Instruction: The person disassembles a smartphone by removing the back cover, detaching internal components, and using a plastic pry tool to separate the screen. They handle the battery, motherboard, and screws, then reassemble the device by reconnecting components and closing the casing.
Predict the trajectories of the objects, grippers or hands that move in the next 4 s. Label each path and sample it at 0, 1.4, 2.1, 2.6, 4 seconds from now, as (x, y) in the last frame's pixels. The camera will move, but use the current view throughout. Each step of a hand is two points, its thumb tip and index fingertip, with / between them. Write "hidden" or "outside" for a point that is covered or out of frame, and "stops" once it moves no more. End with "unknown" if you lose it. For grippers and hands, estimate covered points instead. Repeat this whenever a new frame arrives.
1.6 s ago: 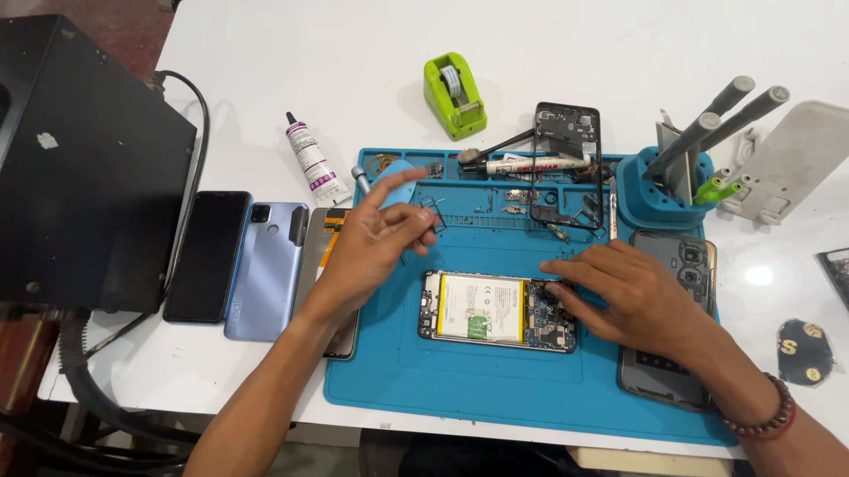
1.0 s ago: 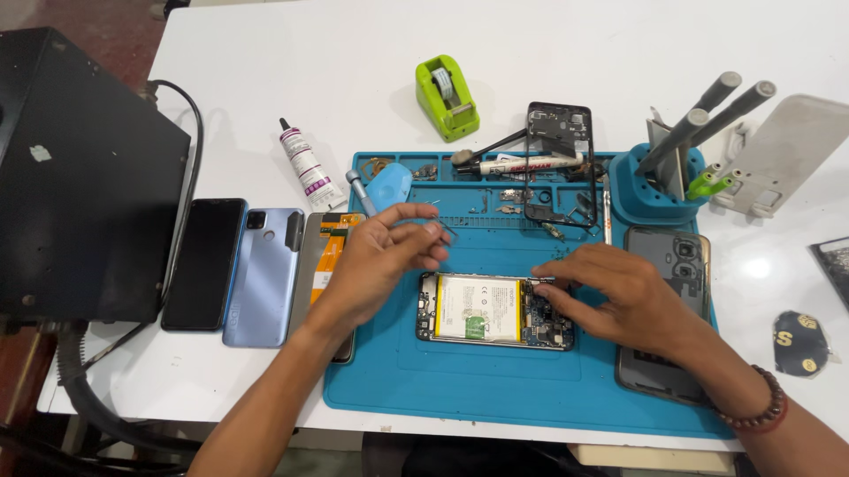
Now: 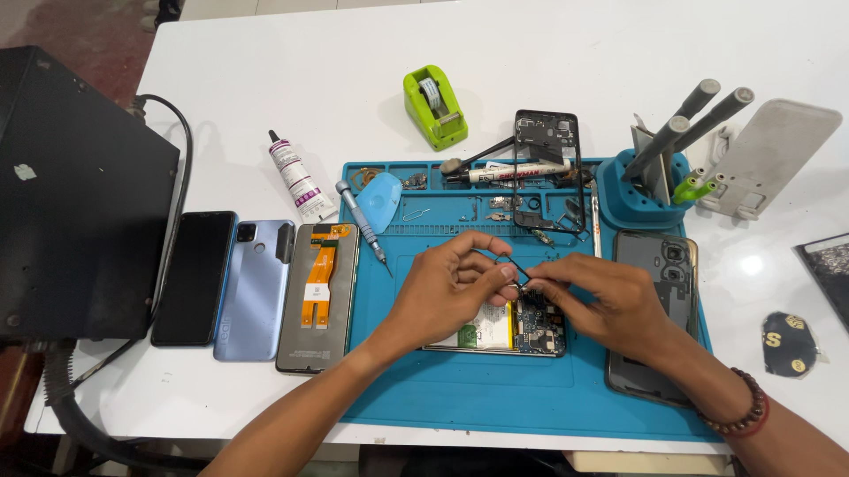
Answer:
light blue smartphone: (253, 290) (226, 303) (255, 315) (447, 307) (484, 304)
small black SIM tray: (515, 270) (194, 388) (278, 369) hidden (406, 280)
left hand: (507, 272)/(508, 257) (224, 373)/(205, 380) (297, 339)/(270, 344) (363, 326)/(382, 333) (394, 295)/(411, 260)
right hand: (536, 290)/(534, 273) (246, 261)/(249, 207) (291, 223)/(281, 212) (444, 254)/(437, 247) (476, 260)/(470, 245)

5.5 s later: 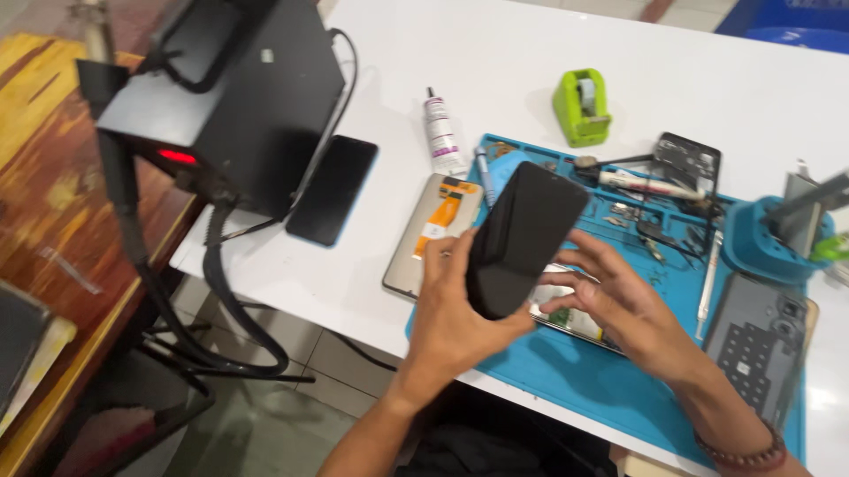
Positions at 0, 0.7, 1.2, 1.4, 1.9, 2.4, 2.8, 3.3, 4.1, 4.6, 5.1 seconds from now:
light blue smartphone: (524, 241) (386, 202) (389, 209) stops
blue plastic pry tool: (505, 170) (505, 170) (505, 170) (505, 170) (505, 170) (505, 170) (505, 170) (505, 170) (567, 188) (715, 254) (736, 266)
blue-grey precision screwdriver: (486, 179) (486, 179) (486, 179) (486, 179) (486, 179) (486, 179) (486, 179) (512, 225) (522, 243) stops
left hand: (524, 310)/(472, 226) (401, 240)/(364, 200) (418, 231)/(377, 193) (474, 258)/(434, 201) (464, 259)/(431, 210) (474, 263)/(431, 213) (506, 170)/(475, 148) (521, 191)/(515, 175) (564, 193)/(569, 175) (578, 347)/(588, 275) (573, 342)/(593, 278)
right hand: (582, 286)/(561, 231) (571, 283)/(569, 234) (623, 306)/(629, 245) (612, 360)/(612, 263) (612, 362)/(613, 276) (613, 366)/(614, 282) (614, 367)/(615, 282) (616, 371)/(619, 286) (659, 296)/(678, 259) (723, 263)/(751, 223) (740, 270)/(753, 249)

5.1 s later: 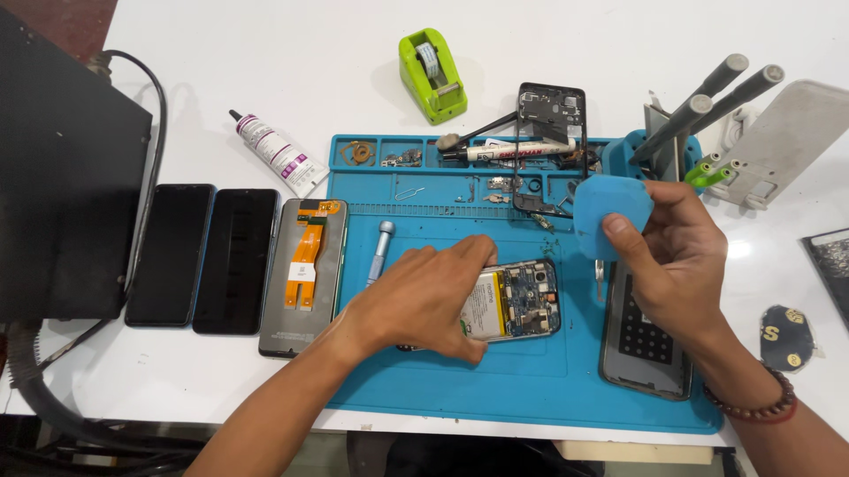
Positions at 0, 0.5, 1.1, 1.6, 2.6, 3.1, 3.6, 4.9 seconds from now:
opened smartphone chassis: (486, 306) (494, 267) (491, 262) (490, 263) (491, 251) (495, 255) (485, 252) (474, 239)
white and yellow phone battery: (478, 307) (490, 274) (488, 273) (487, 274) (490, 274) (496, 277) (487, 276) (478, 261)
blue plastic pry tool: (612, 216) (594, 226) (568, 240) (562, 231) (582, 253) (579, 258) (579, 266) (540, 289)
left hand: (474, 349)/(480, 269) (519, 312)/(491, 216) (519, 306)/(486, 218) (516, 305)/(484, 215) (523, 268)/(501, 220) (528, 271)/(504, 227) (515, 255)/(490, 213) (507, 250)/(463, 217)
right hand: (614, 224)/(621, 195) (594, 241)/(627, 213) (568, 254)/(597, 230) (566, 242)/(586, 219) (574, 263)/(605, 222) (568, 264)/(605, 238) (567, 274)/(606, 245) (525, 296)/(558, 276)

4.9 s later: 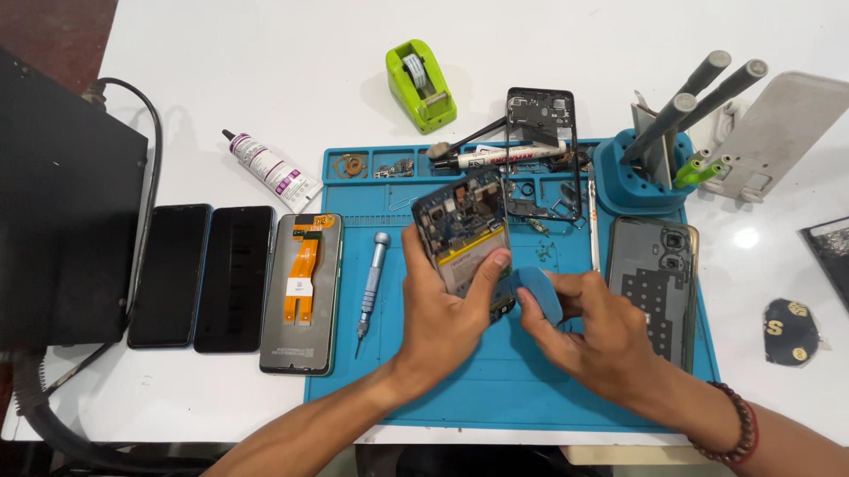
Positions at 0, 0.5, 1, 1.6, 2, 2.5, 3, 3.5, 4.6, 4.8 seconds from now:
opened smartphone chassis: (468, 248) (461, 243) (454, 247) (464, 252) (468, 249) (481, 254) (491, 259) (479, 316) (486, 325) (486, 325)
white and yellow phone battery: (474, 269) (469, 265) (462, 271) (469, 275) (474, 272) (485, 277) (466, 272) (481, 313) (403, 174) (384, 149)
blue plastic pry tool: (537, 294) (542, 283) (545, 272) (545, 279) (550, 274) (551, 279) (613, 227) (643, 161) (615, 202) (609, 208)
left hand: (501, 258)/(456, 226) (493, 245)/(448, 216) (499, 254)/(448, 212) (520, 278)/(441, 199) (533, 293)/(446, 198) (538, 316)/(449, 197) (501, 302)/(456, 196) (467, 362)/(536, 263) (434, 200)/(374, 148) (418, 175)/(355, 134)
right hand: (522, 302)/(555, 281) (529, 291)/(543, 263) (533, 289)/(538, 272) (539, 291)/(529, 282) (545, 288)/(549, 284) (545, 298)/(540, 276) (604, 231)/(610, 223) (637, 157)/(645, 155) (606, 207)/(619, 198) (600, 215)/(613, 200)

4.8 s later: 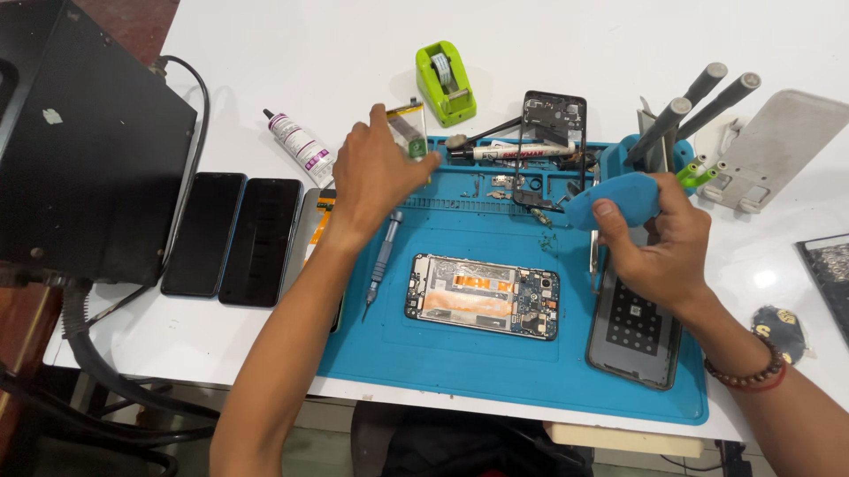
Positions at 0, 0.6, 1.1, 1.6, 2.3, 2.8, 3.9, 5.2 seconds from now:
white and yellow phone battery: (407, 133) (411, 155) (408, 161) stops
blue plastic pry tool: (610, 201) (600, 207) (550, 216) (483, 202) (486, 205) (502, 221) (508, 229) (510, 236)
blue-grey precision screwdriver: (381, 261) (381, 261) (391, 241) (386, 181) (427, 217) (446, 231) (452, 239) (455, 246)
left hand: (436, 161)/(381, 119) (440, 176)/(388, 142) (406, 239)/(388, 230) (399, 168)/(410, 164) (477, 222)/(463, 229) (491, 237)/(478, 244) (494, 245)/(486, 241) (494, 251)/(488, 262)
right hand: (601, 207)/(615, 195) (590, 212)/(603, 202) (559, 225)/(559, 204) (497, 207)/(499, 170) (531, 215)/(520, 207) (542, 222)/(530, 215) (545, 234)/(542, 225) (551, 241)/(536, 236)

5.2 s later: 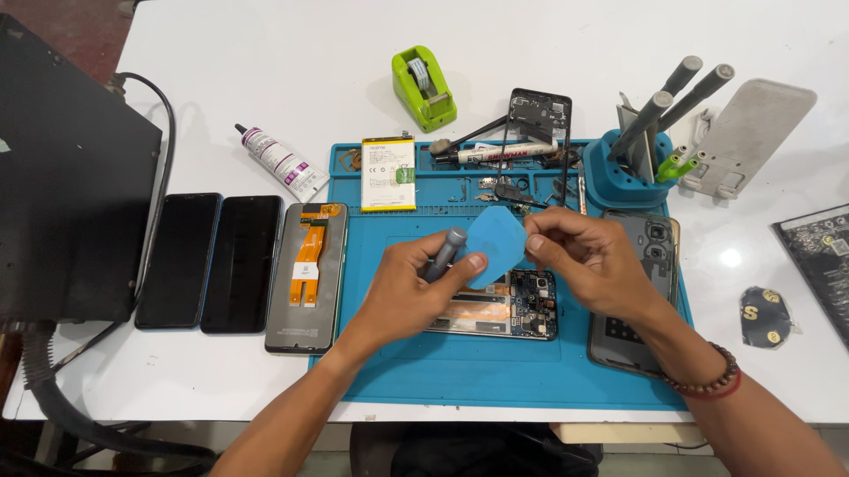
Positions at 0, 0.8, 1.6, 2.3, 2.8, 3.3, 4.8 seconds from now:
blue plastic pry tool: (494, 245) (499, 261) (444, 215) stops
blue-grey precision screwdriver: (440, 261) (450, 271) (412, 225) (410, 214) (429, 214) (498, 223) (498, 253)
left hand: (480, 262)/(474, 272) (484, 267)/(468, 293) (446, 230)/(427, 220) (408, 205)/(417, 174) (430, 211)/(422, 166) (512, 243)/(501, 169) (512, 276)/(517, 226)
right hand: (535, 246)/(519, 242) (531, 244)/(538, 235) (525, 249)/(531, 242) (530, 253)/(540, 243) (523, 352)/(493, 253) (524, 363)/(505, 246) (521, 365)/(515, 261)

